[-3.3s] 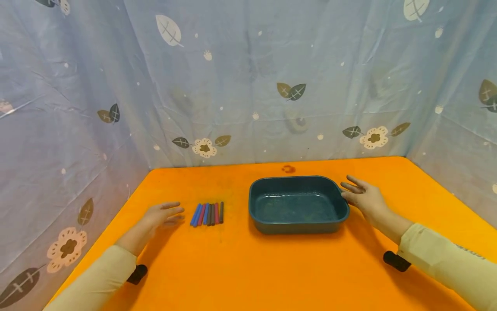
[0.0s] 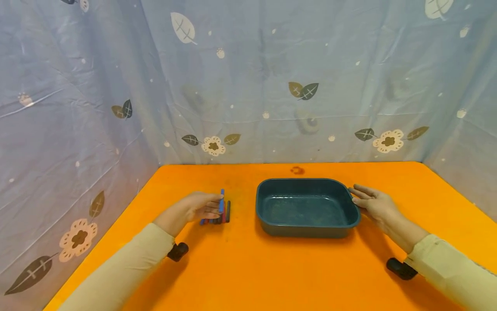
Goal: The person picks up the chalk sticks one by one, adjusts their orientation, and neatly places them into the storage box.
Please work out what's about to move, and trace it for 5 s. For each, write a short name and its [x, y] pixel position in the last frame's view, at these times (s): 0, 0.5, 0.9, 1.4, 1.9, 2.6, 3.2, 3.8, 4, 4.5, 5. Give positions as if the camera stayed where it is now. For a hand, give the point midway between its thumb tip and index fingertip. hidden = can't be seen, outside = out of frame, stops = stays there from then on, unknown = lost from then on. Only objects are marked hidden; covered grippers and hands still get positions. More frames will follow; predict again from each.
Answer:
blue chalk stick: [222, 201] [238, 198] [247, 195] [257, 193] [273, 191] [294, 185] [306, 184] [315, 187] [317, 189] [327, 198] [330, 204]
left hand: [223, 199] [240, 198] [248, 194] [260, 192] [276, 189] [298, 183] [309, 185] [318, 187] [321, 190] [330, 198] [334, 205]

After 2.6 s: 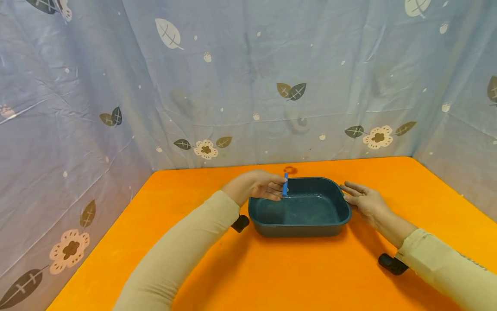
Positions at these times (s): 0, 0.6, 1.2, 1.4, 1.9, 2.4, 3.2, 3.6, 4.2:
blue chalk stick: [285, 185] [297, 184] [305, 187] [308, 188] [318, 197] [323, 202] [327, 207] stops
left hand: [289, 183] [300, 184] [309, 186] [312, 189] [322, 197] [326, 203] [322, 206] [311, 188] [282, 183]

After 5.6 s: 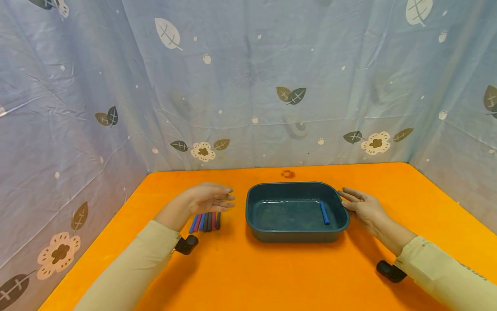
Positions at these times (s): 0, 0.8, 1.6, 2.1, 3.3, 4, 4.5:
blue chalk stick: [193, 224] [193, 224] [193, 224] [193, 224] [194, 221] [192, 217] [200, 212]
left hand: [231, 192] [208, 201] [188, 211] [190, 218] [195, 219] [196, 217] [203, 209]

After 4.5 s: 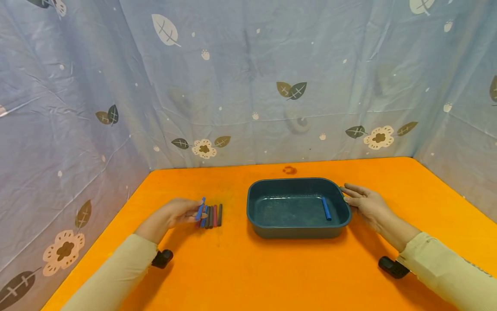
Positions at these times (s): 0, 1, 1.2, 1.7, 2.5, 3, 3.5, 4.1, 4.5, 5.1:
blue chalk stick: [200, 210] [236, 196] [243, 193] [262, 186] [285, 180] [299, 184] [311, 195] [317, 206] [324, 212] [324, 212]
left hand: [204, 206] [240, 191] [247, 189] [266, 183] [290, 174] [303, 178] [315, 192] [321, 203] [321, 204] [310, 183]

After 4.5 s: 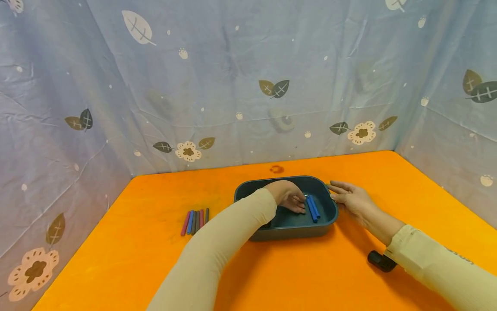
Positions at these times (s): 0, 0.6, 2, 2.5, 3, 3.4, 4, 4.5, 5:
left hand: [309, 202] [297, 182] [216, 197] [203, 202] [194, 204] [183, 209] [176, 219] [184, 223] [184, 222]

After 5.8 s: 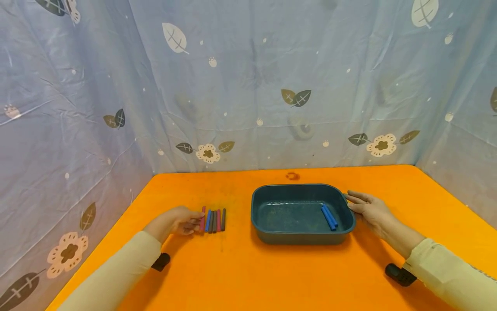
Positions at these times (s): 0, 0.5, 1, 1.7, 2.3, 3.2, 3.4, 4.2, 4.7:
pink chalk stick: [203, 219] [215, 211] [231, 204] [254, 201] [274, 196] [303, 199] [307, 201] [317, 215] [321, 217]
left hand: [205, 219] [218, 211] [233, 205] [256, 200] [276, 194] [306, 199] [311, 202] [320, 213] [320, 212]

